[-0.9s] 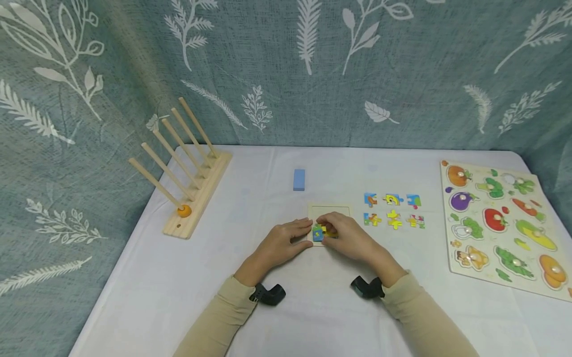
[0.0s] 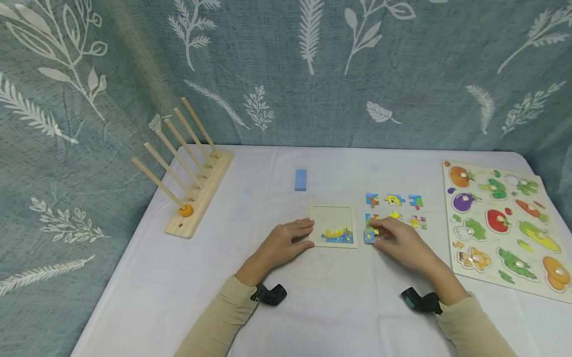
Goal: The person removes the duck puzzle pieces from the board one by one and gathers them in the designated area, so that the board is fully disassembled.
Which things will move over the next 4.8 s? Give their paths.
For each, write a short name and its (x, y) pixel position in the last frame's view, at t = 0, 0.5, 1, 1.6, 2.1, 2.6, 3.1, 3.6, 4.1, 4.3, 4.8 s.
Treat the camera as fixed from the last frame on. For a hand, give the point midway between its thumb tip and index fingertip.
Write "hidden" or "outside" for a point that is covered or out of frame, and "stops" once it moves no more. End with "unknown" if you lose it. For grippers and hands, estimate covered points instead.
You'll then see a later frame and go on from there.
yellow and blue edge puzzle piece: (333, 236) (333, 236) (333, 236) (333, 236) (331, 236) (332, 236) (332, 235) (349, 235) (386, 236) (395, 238) (397, 240)
right hand: (357, 231) (359, 235) (361, 233) (336, 228) (316, 233) (316, 235) (318, 234) (335, 233) (370, 234) (379, 236) (382, 239)

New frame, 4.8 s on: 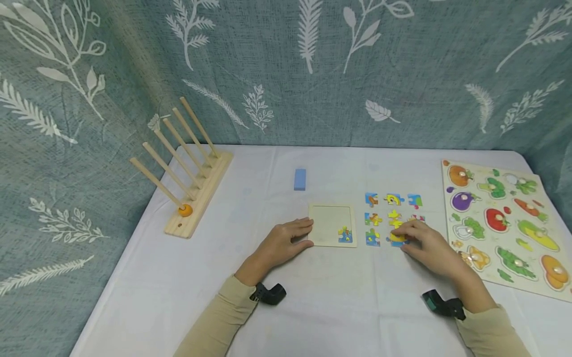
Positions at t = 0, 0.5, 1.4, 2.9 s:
blue and yellow corner puzzle piece: (345, 235) (345, 235) (345, 235) (360, 232)
right hand: (381, 238) (379, 233) (332, 227) (346, 228)

